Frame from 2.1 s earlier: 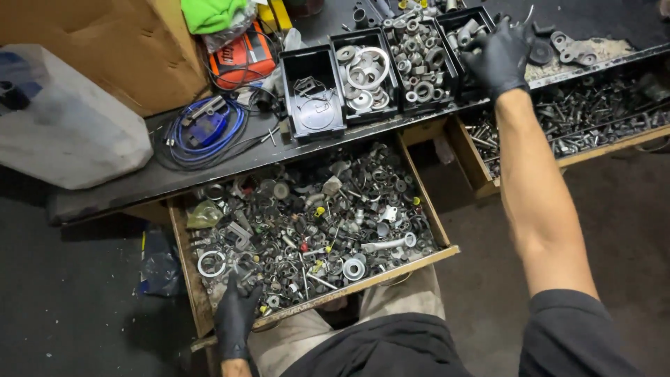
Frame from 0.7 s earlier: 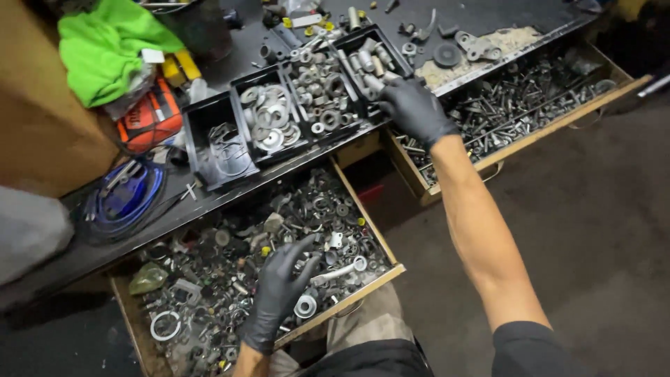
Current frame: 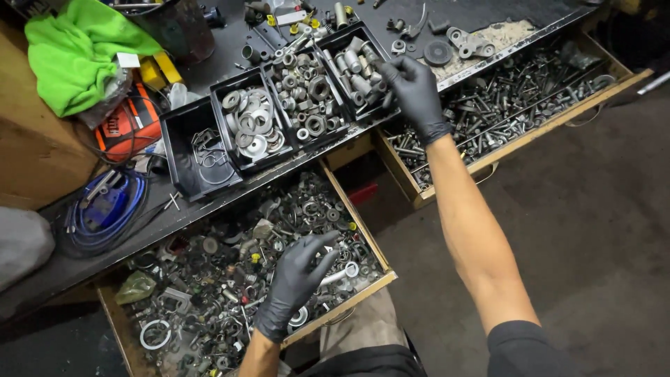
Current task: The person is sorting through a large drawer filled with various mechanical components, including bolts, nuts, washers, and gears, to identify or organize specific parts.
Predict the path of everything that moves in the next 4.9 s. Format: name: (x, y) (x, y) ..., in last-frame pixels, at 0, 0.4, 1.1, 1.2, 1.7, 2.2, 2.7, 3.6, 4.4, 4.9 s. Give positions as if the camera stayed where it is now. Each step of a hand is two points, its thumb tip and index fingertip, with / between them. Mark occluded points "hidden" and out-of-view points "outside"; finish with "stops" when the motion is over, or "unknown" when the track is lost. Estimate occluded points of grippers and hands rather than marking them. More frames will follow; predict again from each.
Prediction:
thin wire ring: hidden hidden (284, 193) (293, 195) (386, 137) (378, 148) (371, 156) (389, 171) hidden hidden
curved flat metal piece: hidden hidden (280, 195) (289, 194) (392, 97) hidden hidden hidden hidden hidden
left hand: (335, 254)/(335, 234) (313, 268)/(313, 246) (272, 213)/(266, 187) (286, 203)/(283, 187) (375, 78)/(375, 86) (336, 44)/(340, 31) (371, 101)/(371, 98) (345, 79)/(353, 73) (214, 317)/(218, 301) (210, 332)/(194, 321)
right hand: (380, 66)/(381, 77) (362, 71)/(364, 70) (298, 195)/(293, 189) (304, 202)/(300, 197) (391, 143)/(392, 138) (424, 130)/(418, 127) (380, 157)/(381, 152) (397, 175)/(399, 173) (255, 174)/(258, 176) (240, 213)/(231, 210)

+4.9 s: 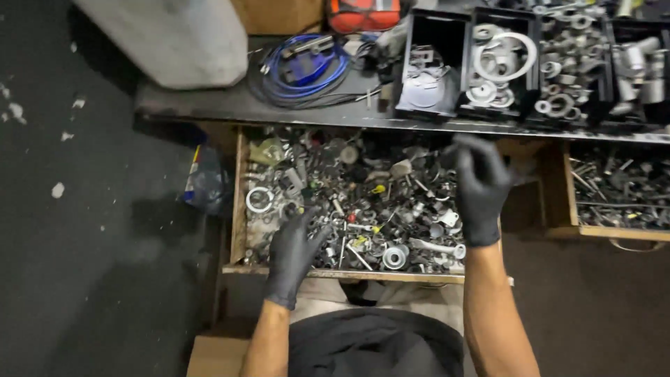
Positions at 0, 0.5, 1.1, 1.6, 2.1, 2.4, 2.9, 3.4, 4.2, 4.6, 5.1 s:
left hand: (334, 228)/(320, 210) (344, 271)/(329, 250) (264, 220)/(265, 227) (264, 218)/(266, 221) (274, 211)/(277, 205) (259, 194)/(262, 197) (295, 225)/(297, 217) (271, 195)/(271, 185) (276, 217)/(272, 207) (291, 229)/(287, 210) (270, 208)/(265, 203)
right hand: (457, 147)/(454, 138) (266, 229)/(257, 227) (297, 249)/(299, 238) (300, 230)/(306, 227) (313, 208)/(298, 212) (329, 212)/(311, 220) (307, 209)/(287, 213) (312, 210)/(299, 217) (313, 207)/(294, 208) (303, 209)/(288, 208) (316, 207)/(301, 214)

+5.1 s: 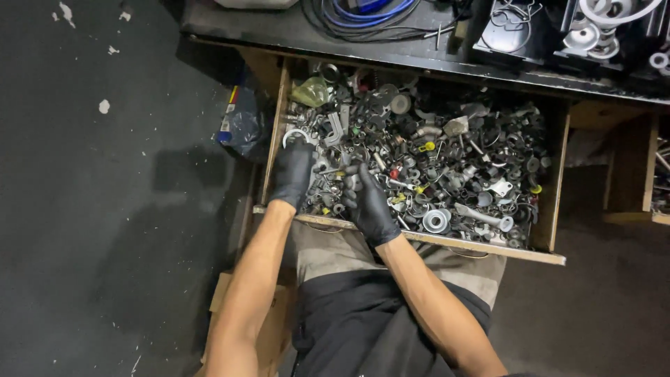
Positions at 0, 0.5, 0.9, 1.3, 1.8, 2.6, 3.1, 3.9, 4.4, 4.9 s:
large silver ring: (296, 140) (296, 140) (296, 140) (296, 140) (296, 140) (314, 156) (392, 166) (506, 87) (589, 30) (589, 30)
left hand: (312, 161)/(308, 155) (331, 161)/(325, 153) (534, 30)/(541, 14) (373, 98)/(379, 91) (256, 125)/(252, 137) (314, 146)/(308, 147) (395, 151)/(392, 141) (284, 146)/(289, 137) (300, 159)/(300, 157) (343, 176)/(346, 156)
right hand: (364, 163)/(347, 169) (360, 164)/(344, 171) (406, 171)/(394, 182) (653, 22)/outside (530, 104)/(547, 65) (412, 156)/(403, 137) (410, 165)/(403, 155) (619, 41)/(617, 13) (368, 149)/(360, 136) (350, 177)/(348, 160)

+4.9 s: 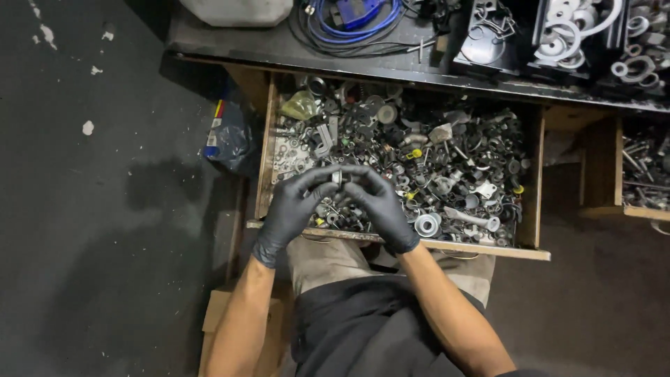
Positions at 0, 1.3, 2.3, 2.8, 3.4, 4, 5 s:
small dark bolt with washer: hidden hidden (469, 192) (488, 201) (482, 218) (452, 219) hidden
left hand: (339, 185)/(340, 165) (645, 13)/outside (475, 191)/(474, 167) (495, 205)/(501, 170) (487, 217)/(494, 189) (455, 203)/(437, 221) (473, 221)/(472, 192)
right hand: (345, 186)/(341, 169) (561, 182)/(509, 160) (462, 202)/(475, 179) (488, 208)/(488, 189) (482, 232)/(487, 225) (450, 231)/(449, 219) (582, 198)/(589, 184)

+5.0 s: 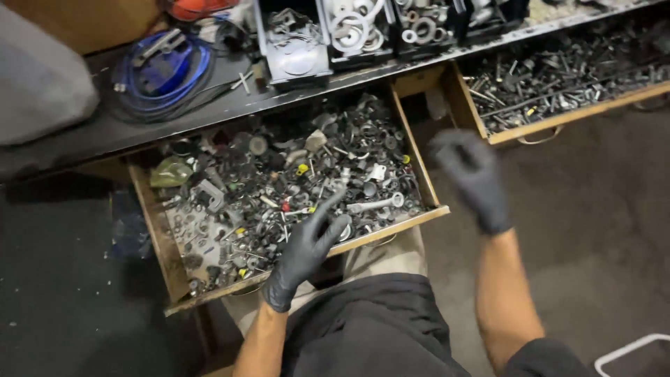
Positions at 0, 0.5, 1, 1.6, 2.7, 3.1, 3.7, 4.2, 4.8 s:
bent metal tube with fittings: hidden (343, 149) (341, 151) (338, 153) (457, 63) outside hidden hidden hidden
left hand: (349, 217)/(345, 187) (315, 233)/(304, 208) (315, 233)/(306, 215) (323, 205)/(324, 196) (362, 170)/(355, 134) (380, 193)/(388, 179) (362, 142)/(370, 132) (351, 159)/(360, 152) (384, 161)/(376, 126)
right hand: (438, 151)/(439, 137) (367, 162)/(360, 145) (350, 152)/(352, 147) (364, 163)/(364, 165) (458, 126)/(458, 116) outside (371, 139)/(373, 134) (371, 139)/(376, 135) (389, 143)/(381, 143)

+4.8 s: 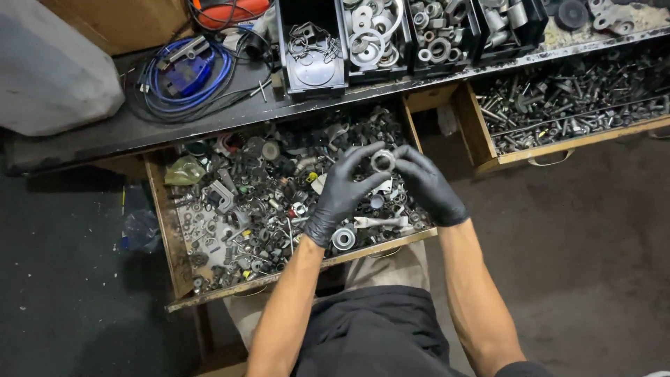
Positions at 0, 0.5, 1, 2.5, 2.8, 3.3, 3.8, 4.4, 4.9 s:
thick silver gear ring: (383, 161) (388, 178) (379, 78) hidden hidden hidden hidden hidden hidden
round metal disc with center hole: (270, 151) (270, 151) (270, 151) (270, 151) (270, 151) (271, 150) (272, 149) (330, 165) hidden
left hand: (388, 178)/(382, 144) (395, 196)/(383, 167) (345, 167)/(344, 137) (310, 198)/(307, 183) (280, 207)/(277, 196) (265, 139)/(260, 152) (270, 148)/(262, 144) (324, 171)/(320, 154) (303, 215)/(298, 200)
right hand: (394, 160)/(386, 159) (380, 188)/(382, 165) (378, 96)/(386, 88) (306, 184)/(300, 175) (379, 63)/(376, 51) (333, 97)/(330, 91) (314, 135)/(303, 123) (343, 166)/(339, 158) (389, 45)/(388, 35)

